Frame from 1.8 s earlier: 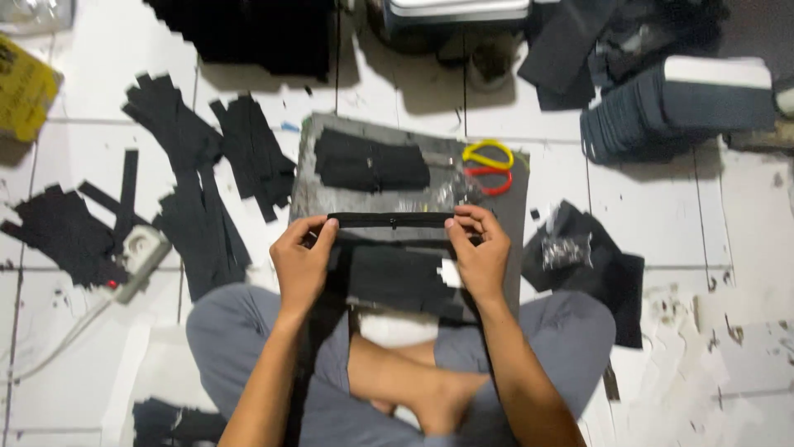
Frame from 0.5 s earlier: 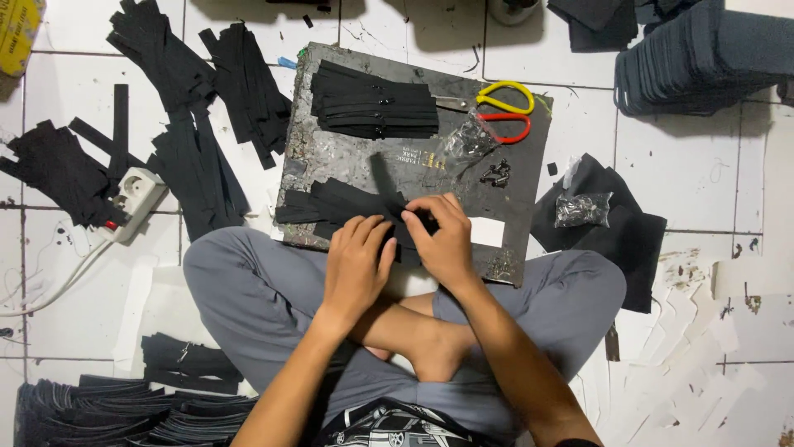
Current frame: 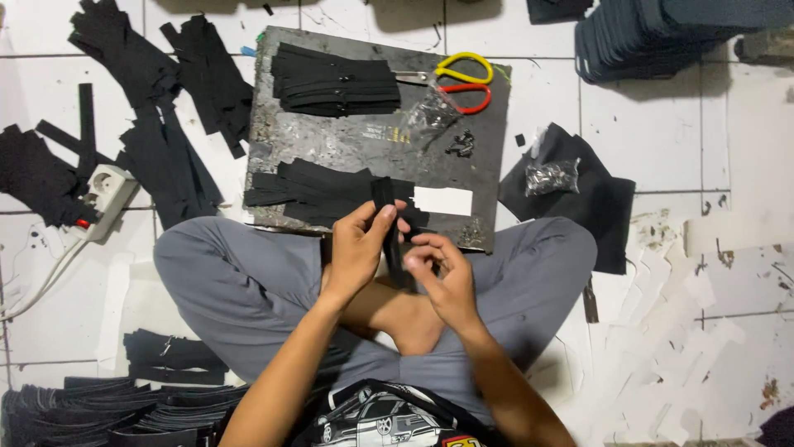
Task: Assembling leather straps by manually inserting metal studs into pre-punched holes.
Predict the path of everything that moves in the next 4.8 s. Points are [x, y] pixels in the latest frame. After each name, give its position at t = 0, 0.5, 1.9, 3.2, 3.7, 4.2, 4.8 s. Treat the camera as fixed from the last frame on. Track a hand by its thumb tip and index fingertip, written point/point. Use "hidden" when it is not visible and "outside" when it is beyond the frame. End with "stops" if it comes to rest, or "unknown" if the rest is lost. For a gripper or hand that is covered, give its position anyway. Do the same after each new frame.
black strap: [391, 233] [428, 241] [422, 235] [419, 224] [388, 253] stops
small metal stud: hidden hidden hidden [449, 187] [420, 231] [406, 245] [399, 248]
left hand: [391, 211]/[403, 206] [426, 246]/[432, 237] [422, 225]/[420, 221] [417, 208]/[420, 211] [381, 246]/[386, 247] [381, 262]/[385, 262] [386, 258]/[384, 255]
right hand: [407, 264]/[414, 241] [437, 230]/[437, 228] [429, 222]/[438, 204] [455, 185]/[457, 184] [427, 230]/[419, 222] [413, 246]/[408, 238] [406, 248]/[405, 238]

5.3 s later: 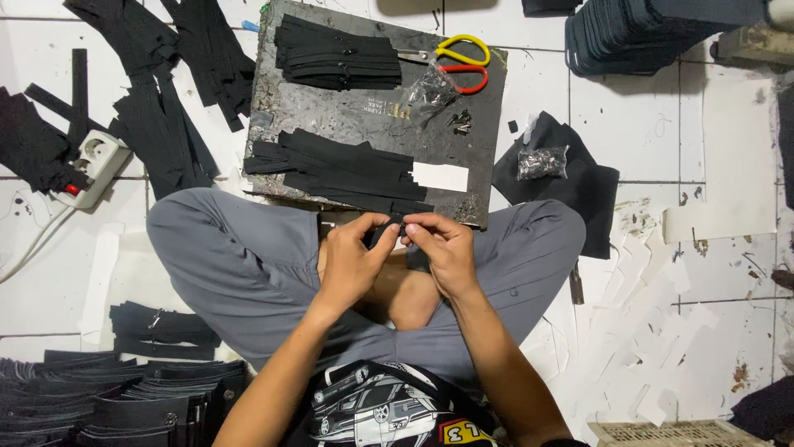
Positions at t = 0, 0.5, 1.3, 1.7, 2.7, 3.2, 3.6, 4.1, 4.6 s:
left hand: [394, 229]/[393, 229] [391, 229]/[391, 231] [391, 231]/[390, 232] [392, 236]/[393, 231] [395, 227]/[397, 224] [398, 233]/[399, 228] [397, 233]/[400, 228] [387, 219]/[390, 219] [359, 216]/[358, 211]
right hand: [408, 229]/[407, 219] [407, 228]/[405, 220] [405, 230]/[397, 225] [407, 223]/[406, 211] [397, 225]/[398, 216] [396, 227]/[398, 223] [402, 224]/[400, 220] [393, 229]/[394, 228] [401, 235]/[397, 213]

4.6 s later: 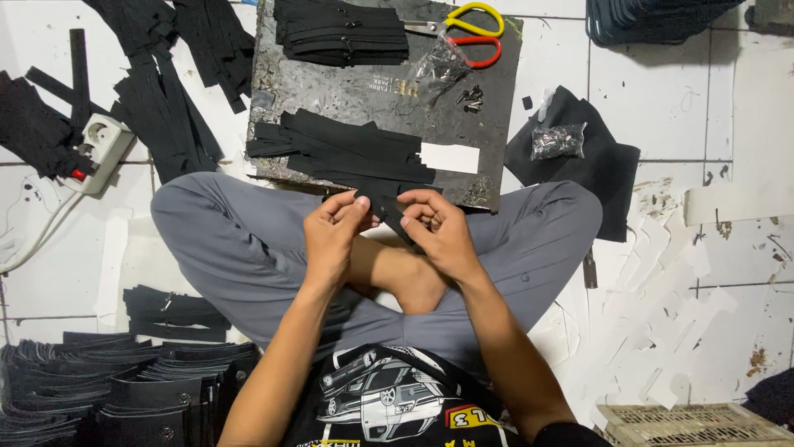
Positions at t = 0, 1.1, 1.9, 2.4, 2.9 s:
left hand: [363, 202]/[362, 197] [348, 201]/[346, 189] [350, 210]/[353, 176] [383, 216]/[379, 224] [355, 205]/[359, 218]
right hand: [406, 222]/[402, 199] [404, 210]/[401, 201] [409, 215]/[408, 203] [387, 224]/[388, 220] [397, 224]/[396, 231]

